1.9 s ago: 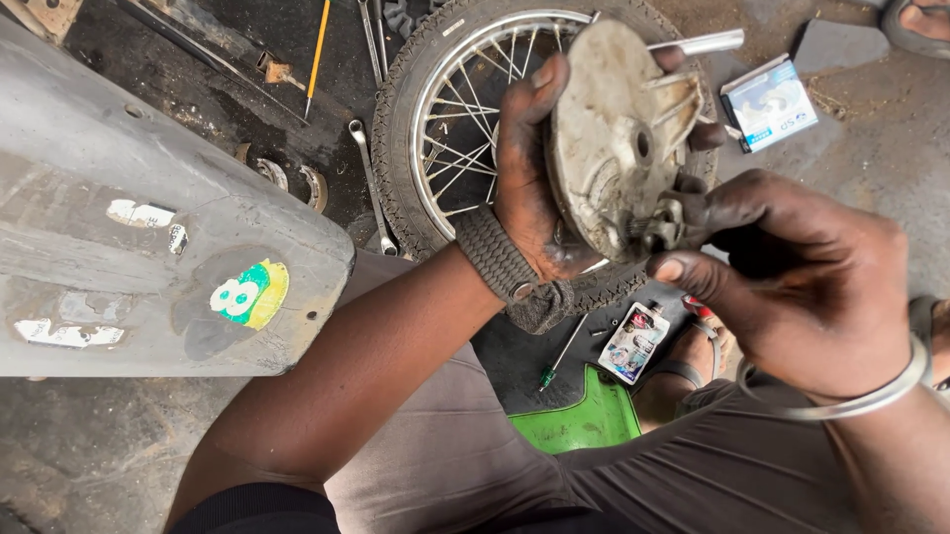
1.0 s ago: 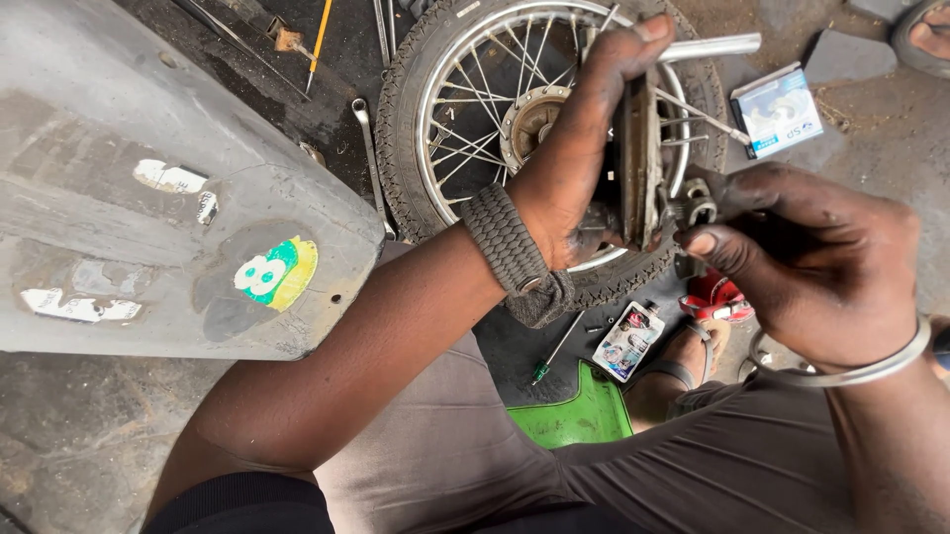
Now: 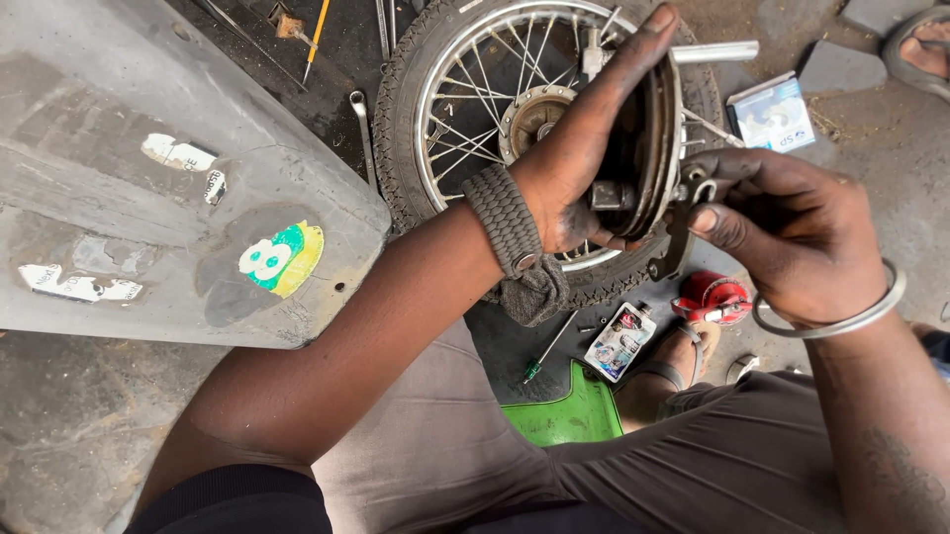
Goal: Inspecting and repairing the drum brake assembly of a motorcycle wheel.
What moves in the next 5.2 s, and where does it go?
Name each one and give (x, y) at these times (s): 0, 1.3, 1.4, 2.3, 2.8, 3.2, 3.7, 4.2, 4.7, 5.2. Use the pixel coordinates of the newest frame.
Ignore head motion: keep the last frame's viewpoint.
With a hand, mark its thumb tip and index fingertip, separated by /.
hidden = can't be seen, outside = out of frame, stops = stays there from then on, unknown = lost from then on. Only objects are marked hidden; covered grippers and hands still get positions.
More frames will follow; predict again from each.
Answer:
metal brake lever arm: (678, 223) (685, 210) (685, 210) (677, 224) (679, 238) (679, 238) (677, 235) (673, 224) (681, 245) (685, 245)
left hand: (648, 32)/(668, 31) (641, 26)/(674, 36) (634, 44)/(678, 57) (640, 47)/(663, 57) (641, 51)/(671, 44) (640, 52)/(675, 38) (641, 51)/(675, 35) (633, 54)/(665, 49) (654, 66)/(679, 60) (638, 66)/(693, 88)
right hand: (697, 224)/(699, 175) (690, 230)/(705, 172) (691, 229)/(706, 175) (692, 228)/(698, 177) (696, 227)/(696, 185) (692, 226)/(698, 182) (694, 224)/(698, 181) (691, 228)/(697, 180) (707, 217)/(697, 184) (722, 206)/(703, 183)

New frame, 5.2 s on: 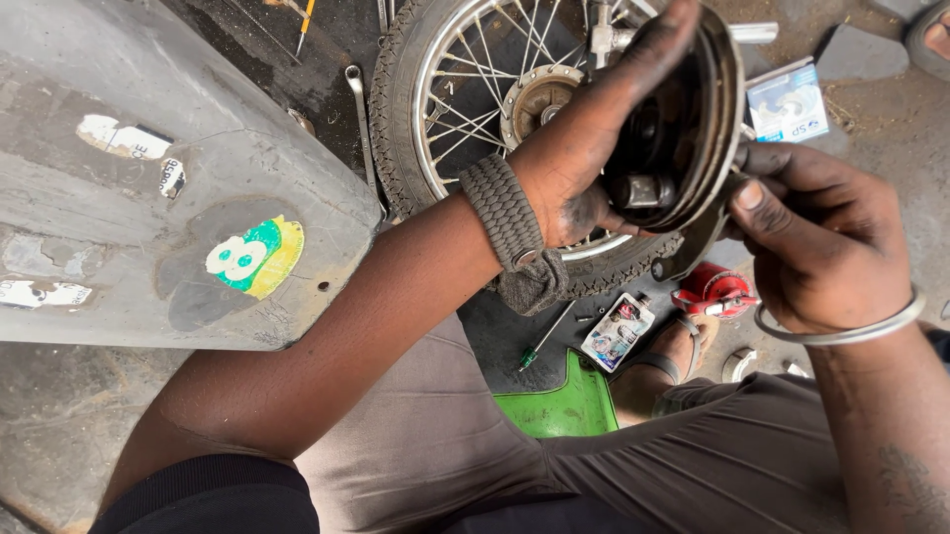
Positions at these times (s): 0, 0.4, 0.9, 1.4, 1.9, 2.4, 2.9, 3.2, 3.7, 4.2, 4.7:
round metal brake backing plate: (684, 126) (718, 97) (693, 104) (700, 98) (713, 90) (712, 92) (716, 89) (725, 85) stops
metal brake lever arm: (701, 234) (702, 226) (610, 207) (642, 216) (713, 200) (717, 227) (699, 249) (698, 257) (704, 251) (699, 256) (698, 256)
left hand: (667, 34)/(720, 64) (688, 67)/(678, 53) (666, 76)/(655, 15) (667, 70)/(670, 45) (667, 62)/(675, 65) (662, 69)/(666, 89) (661, 63)/(672, 82) (667, 56)/(682, 76) (672, 58)/(693, 77) (661, 49)/(679, 62) (663, 51)/(681, 60)
right hand: (745, 194)/(725, 169) (783, 164)/(758, 141) (701, 210)/(676, 168) (716, 193)/(692, 156) (741, 168)/(736, 154) (733, 156)/(764, 170) (730, 158)/(737, 169) (748, 152)/(730, 160) (782, 136)/(749, 146) (729, 165)/(734, 162) (719, 169)/(737, 160)

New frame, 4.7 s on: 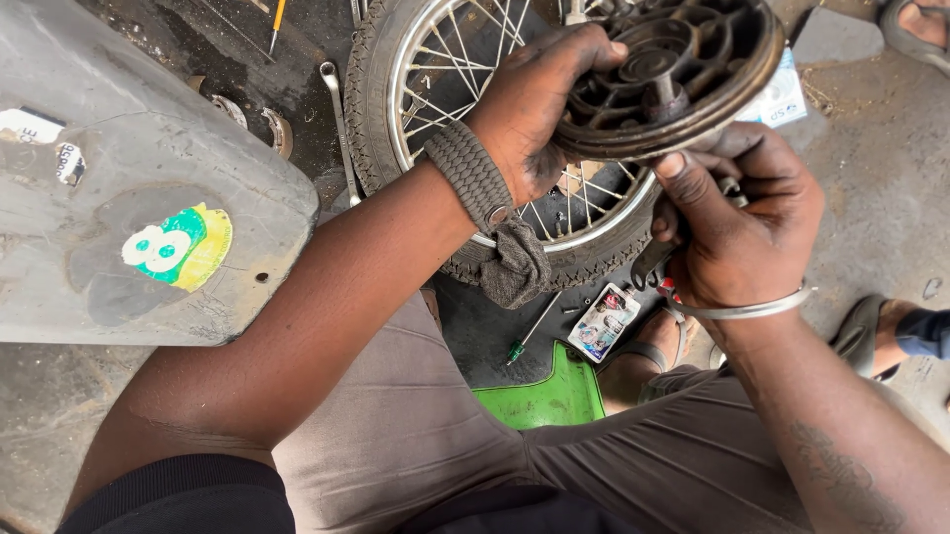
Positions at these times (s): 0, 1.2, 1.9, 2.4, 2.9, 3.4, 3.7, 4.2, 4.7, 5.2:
round metal brake backing plate: (674, 74) (676, 81) (674, 82) (668, 86) (662, 91) (666, 102) (684, 127) (707, 127) (684, 127) (664, 126)
metal brake lever arm: (658, 248) (663, 249) (635, 262) (632, 261) (624, 270) (727, 215) (791, 150) (776, 196) (744, 193) (735, 187)
left hand: (607, 49)/(628, 56) (619, 57)/(635, 78) (617, 55)/(631, 56) (616, 61)/(622, 60) (615, 63)/(623, 70) (612, 67)/(624, 109) (627, 92)/(636, 139) (652, 204)/(652, 6) (661, 175)/(662, 40) (651, 163)/(648, 83)
right hand: (671, 161)/(688, 151) (684, 155)/(690, 159) (686, 166)/(685, 154) (685, 162)/(676, 149) (678, 169)/(665, 159) (739, 124)/(764, 108) (737, 107)/(802, 68) (770, 122)/(800, 87) (729, 125)/(749, 86) (701, 113)/(716, 75)

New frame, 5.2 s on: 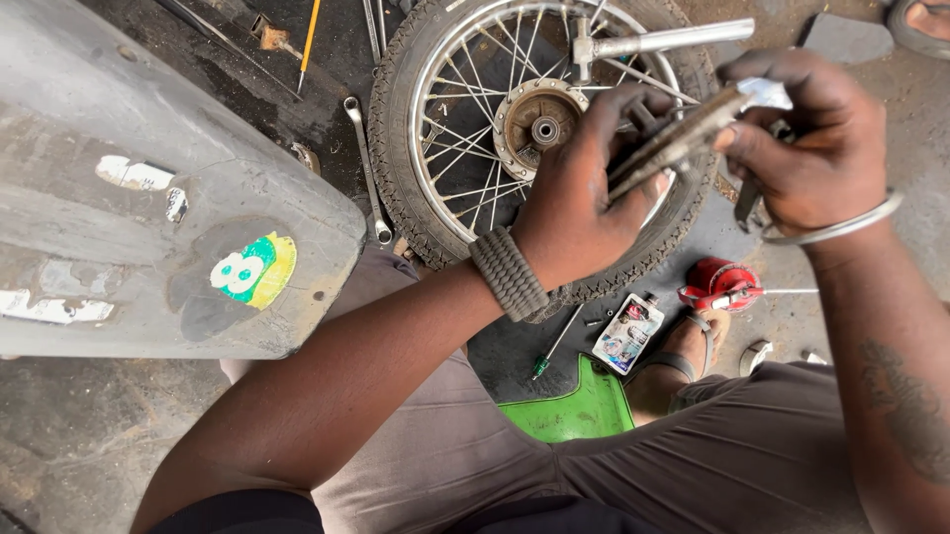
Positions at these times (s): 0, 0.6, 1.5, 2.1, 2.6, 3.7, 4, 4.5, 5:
round metal brake backing plate: (677, 141) (651, 89) (639, 89) (646, 94) (669, 104) (648, 106) stops
metal brake lever arm: (750, 196) (709, 218) (675, 196) (687, 212) (710, 233) (683, 155) (683, 153) (665, 203) (656, 199)
left hand: (666, 176)/(659, 102) (630, 134)/(604, 57) (627, 138)/(595, 61) (632, 149)/(608, 72) (643, 176)/(632, 81) (642, 162)/(612, 81) (642, 161)/(610, 83) (640, 166)/(607, 80) (635, 162)/(602, 83)
right hand: (712, 127)/(724, 91) (676, 189)/(668, 190) (709, 174)/(672, 136) (703, 180)/(680, 129) (702, 183)/(682, 165) (664, 184)/(706, 132) (666, 175)/(714, 128) (690, 166)/(703, 132) (691, 164)/(705, 142)

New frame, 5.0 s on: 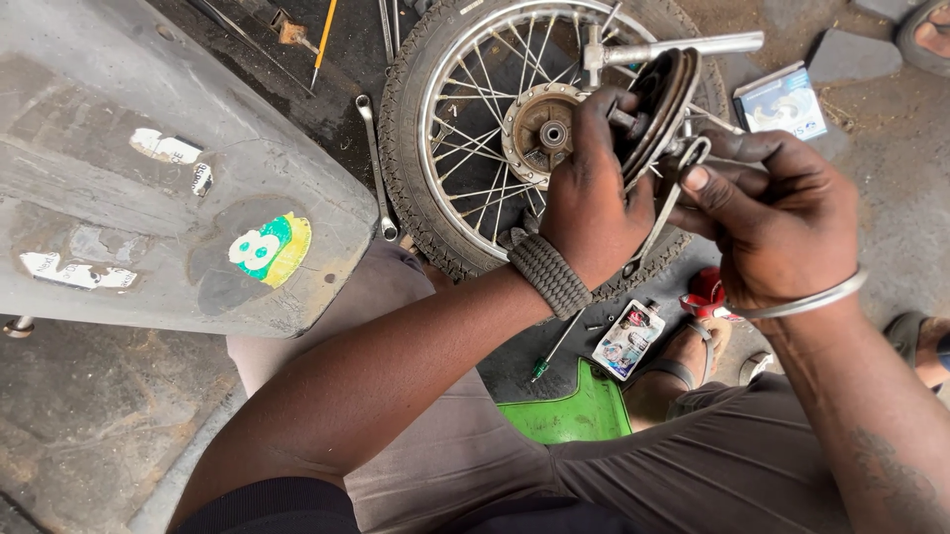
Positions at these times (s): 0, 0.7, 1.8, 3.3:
round metal brake backing plate: (659, 113) (665, 114) (678, 158) (682, 222)
metal brake lever arm: (667, 205) (670, 197) (673, 202) (617, 180)
left hand: (647, 168)/(618, 88) (647, 167)/(619, 90) (692, 229)/(663, 119) (648, 129)/(685, 155)
right hand: (704, 172)/(718, 150) (696, 177)/(708, 159) (708, 185)/(735, 171) (696, 151)/(708, 178)

